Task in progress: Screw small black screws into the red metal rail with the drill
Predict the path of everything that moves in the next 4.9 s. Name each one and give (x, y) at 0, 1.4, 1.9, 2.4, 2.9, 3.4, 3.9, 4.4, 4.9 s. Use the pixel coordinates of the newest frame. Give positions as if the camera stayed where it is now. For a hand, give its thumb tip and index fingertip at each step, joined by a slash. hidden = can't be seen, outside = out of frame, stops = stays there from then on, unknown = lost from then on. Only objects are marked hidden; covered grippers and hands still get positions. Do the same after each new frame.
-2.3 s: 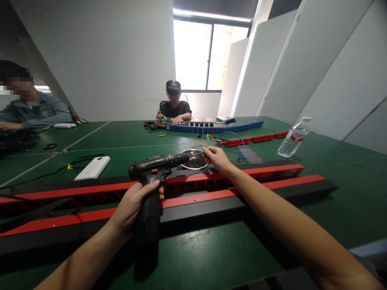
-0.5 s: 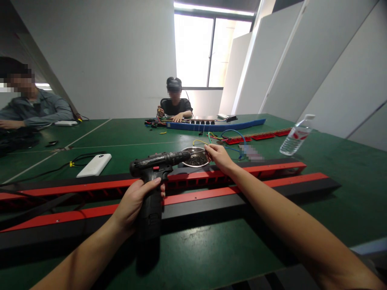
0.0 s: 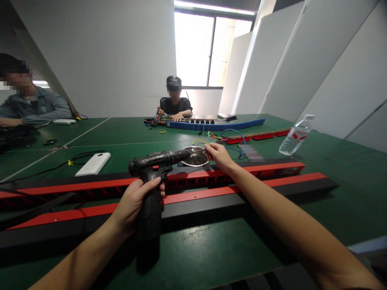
black cordless drill: (152, 177) (155, 155) (179, 142) (175, 140) (158, 156) (157, 162) (162, 173) stops
long black rail with flat red cover: (179, 205) (179, 205) (179, 205) (174, 209) (173, 207) (135, 216) (120, 220) (123, 216) (123, 216)
small black screw: (206, 148) (197, 202) (199, 207) (198, 205) (199, 204) hidden hidden hidden hidden
left hand: (164, 180)/(164, 186) (132, 161)/(156, 148) (179, 149)/(170, 145) (171, 149)/(168, 141) (154, 175)/(138, 165) (173, 166)/(167, 178) (173, 174)/(172, 181) (170, 173)/(168, 179) (171, 173)/(169, 180)
right hand: (204, 144)/(207, 154) (270, 176)/(270, 179) (286, 174)/(286, 179) (296, 173)/(296, 176) (301, 171)/(299, 176) (276, 173)/(273, 177) (248, 173)/(248, 179) (199, 159)/(199, 158) (195, 167)/(190, 164)

